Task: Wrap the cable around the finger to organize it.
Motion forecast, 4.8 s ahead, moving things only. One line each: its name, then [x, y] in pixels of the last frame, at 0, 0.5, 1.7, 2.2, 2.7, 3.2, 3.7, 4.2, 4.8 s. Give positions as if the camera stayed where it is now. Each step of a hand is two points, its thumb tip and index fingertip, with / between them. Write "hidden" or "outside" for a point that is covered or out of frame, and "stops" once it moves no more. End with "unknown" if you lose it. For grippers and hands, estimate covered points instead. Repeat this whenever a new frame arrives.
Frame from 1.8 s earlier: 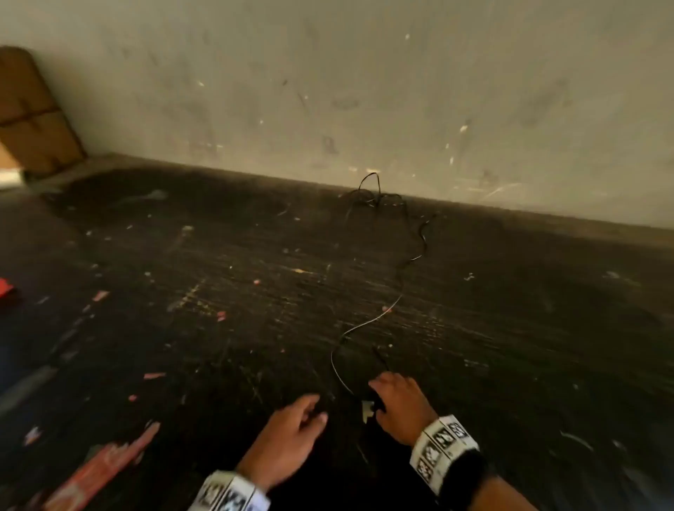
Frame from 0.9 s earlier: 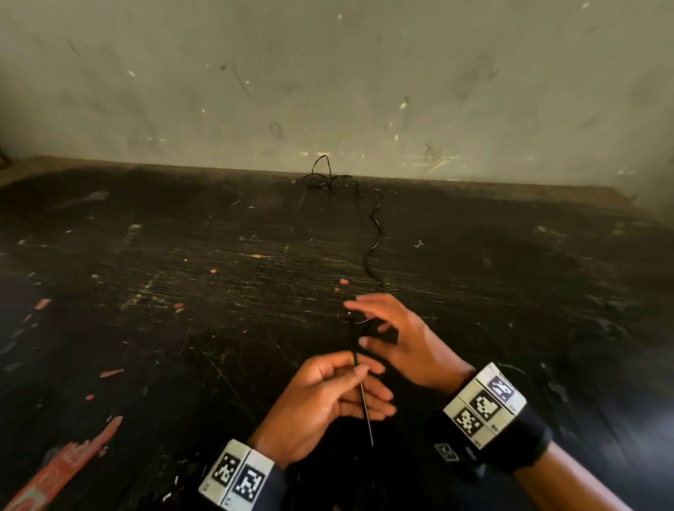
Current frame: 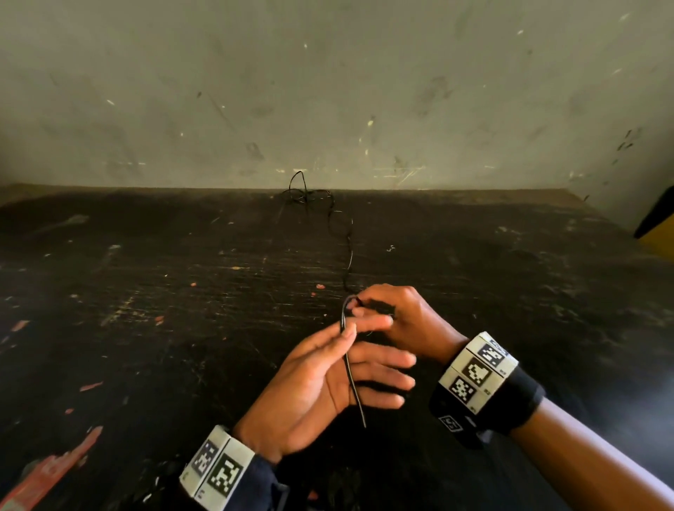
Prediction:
thin black cable: [347, 284] [327, 273] [311, 364] [309, 431] [306, 326] [287, 320] [282, 364] [268, 312] [260, 334]
left hand: [356, 328]/[393, 321] [339, 311]/[356, 274] [290, 319]/[303, 278] [292, 398]/[330, 348] [242, 270]/[284, 226] [257, 274]/[278, 238] [230, 336]/[283, 299] [182, 265]/[227, 229] [219, 292]/[239, 253]
right hand: [356, 311]/[348, 305] [373, 340]/[364, 349] [311, 391]/[303, 393] [312, 380]/[352, 338] [328, 320]/[337, 343] [277, 389]/[282, 389] [279, 269]/[304, 263] [277, 342]/[272, 349] [235, 399]/[249, 400]

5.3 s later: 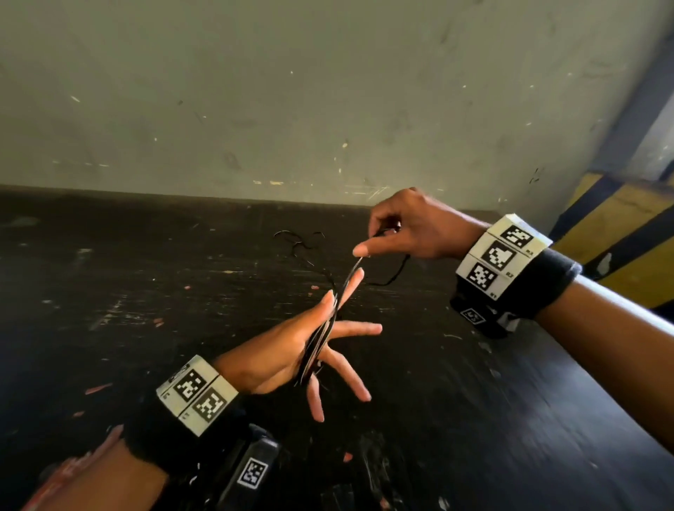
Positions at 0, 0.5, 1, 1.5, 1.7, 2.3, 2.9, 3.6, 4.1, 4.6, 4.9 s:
thin black cable: [318, 339] [301, 273] [333, 339] [343, 310] [322, 267] [331, 322] [322, 266] [316, 294] [328, 319] [303, 227] [305, 260]
left hand: [337, 291]/[365, 267] [295, 222]/[299, 200] [350, 297]/[364, 276] [352, 258]/[386, 229] [319, 211]/[345, 185] [349, 281]/[366, 271] [323, 206]/[359, 183] [337, 251]/[342, 227] [351, 268]/[383, 246] [290, 172]/[300, 148] [311, 214]/[319, 187]
right hand: [355, 249]/[373, 248] [315, 353]/[304, 351] [373, 255]/[382, 252] [357, 274]/[366, 291] [338, 317]/[337, 325] [352, 282]/[360, 277] [348, 267]/[347, 294] [342, 308]/[333, 308] [364, 229]/[375, 234] [311, 308]/[303, 313] [317, 308]/[326, 324]

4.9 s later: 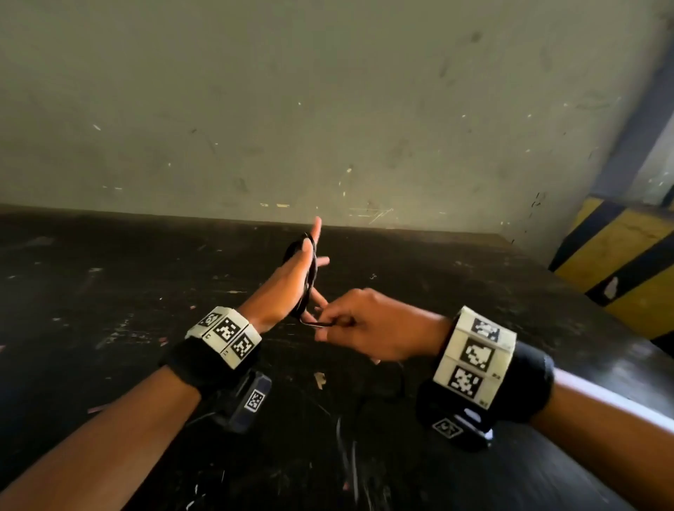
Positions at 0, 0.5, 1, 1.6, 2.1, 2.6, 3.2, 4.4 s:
thin black cable: [306, 282] [323, 334] [305, 264] [294, 265] [301, 266] [306, 262] [283, 271] [336, 353]
left hand: [313, 238]/[321, 213] [340, 285]/[370, 266] [298, 211]/[335, 191] [283, 216]/[315, 197] [292, 216]/[327, 196] [299, 207]/[334, 188] [275, 227]/[281, 210] [354, 302]/[395, 295]
right hand: [317, 329]/[325, 344] [356, 254]/[364, 259] [335, 293]/[330, 298] [325, 333]/[314, 320] unknown

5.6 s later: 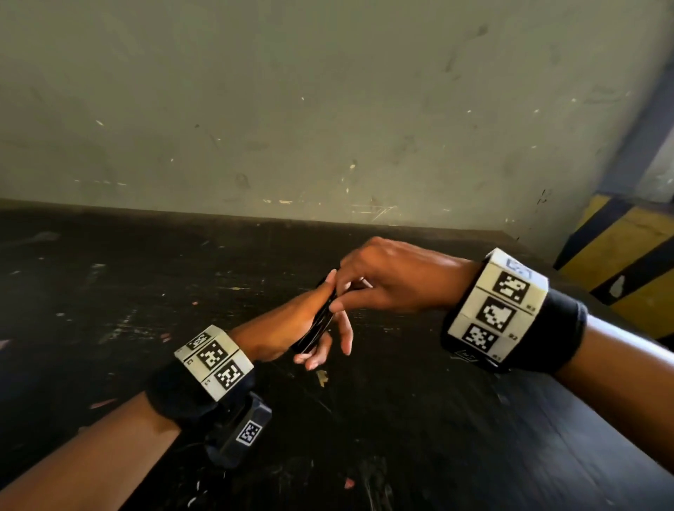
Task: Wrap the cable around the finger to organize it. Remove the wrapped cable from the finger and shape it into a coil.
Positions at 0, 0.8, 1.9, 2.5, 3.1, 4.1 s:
thin black cable: [315, 327] [283, 316] [218, 453] outside [262, 469] [403, 373]
black strap tie: hidden hidden hidden [211, 476] [281, 406] [451, 326]
left hand: [339, 268]/[356, 338] [285, 271]/[292, 321] [191, 404]/[203, 415] [135, 476]/[120, 507] [265, 412]/[261, 424] [391, 330]/[395, 338]
right hand: [329, 301]/[327, 300] [295, 276]/[280, 262] [203, 408]/[205, 406] [213, 480]/[201, 470] [268, 417]/[264, 416] [444, 338]/[446, 332]

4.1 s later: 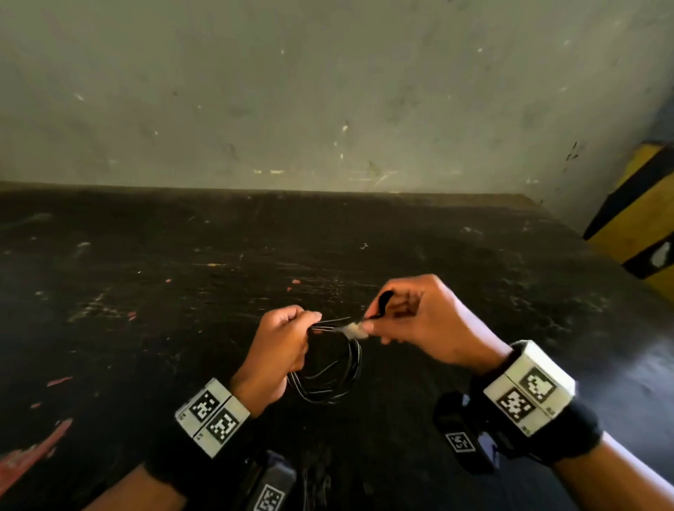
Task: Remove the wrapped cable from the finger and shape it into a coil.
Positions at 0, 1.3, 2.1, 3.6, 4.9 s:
thin black cable: [326, 365] [324, 352] [334, 349] [322, 335] [250, 373]
black strap tie: [374, 312] [311, 296] [333, 290] hidden [259, 419]
left hand: [319, 314]/[320, 325] [314, 300]/[312, 310] [323, 289]/[330, 308] [315, 278]/[325, 298] [233, 319]/[243, 344]
right hand: [363, 327]/[368, 319] [333, 324]/[319, 315] [329, 299]/[341, 291] [330, 318]/[321, 291] [259, 352]/[267, 353]

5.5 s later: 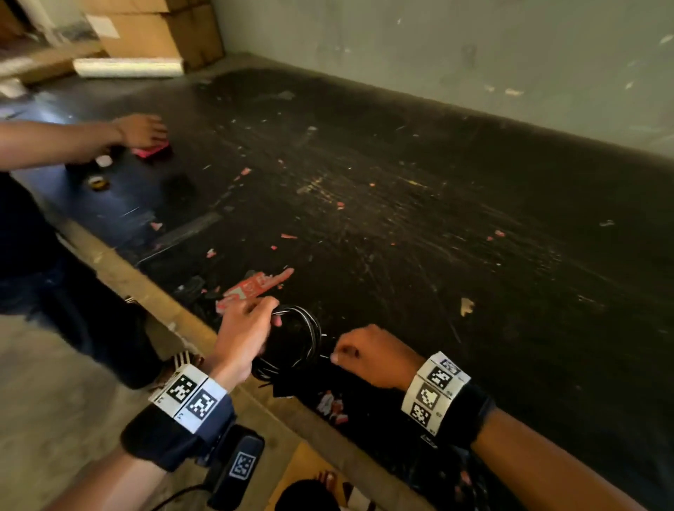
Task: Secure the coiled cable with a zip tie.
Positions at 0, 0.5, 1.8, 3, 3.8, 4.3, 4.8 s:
thin black cable: [288, 343] [269, 352] [522, 355] [562, 349] [585, 363] [609, 353] [592, 357]
black strap tie: [284, 388] [256, 393] [500, 403] [562, 399] [581, 405] [599, 404] [573, 406]
black strap tie: [329, 346] [325, 340] [542, 304] [590, 284] [612, 289] [633, 288] [626, 301]
left hand: [276, 297]/[279, 316] [267, 309]/[262, 321] [524, 295]/[525, 307] [577, 272]/[568, 288] [598, 299]/[592, 314] [607, 293]/[612, 310] [610, 305]/[601, 322]
right hand: [331, 351]/[340, 358] [317, 344]/[329, 330] [566, 320]/[566, 281] [592, 336]/[581, 325] [612, 328]/[597, 312] [626, 305]/[632, 296] [618, 305]/[644, 286]

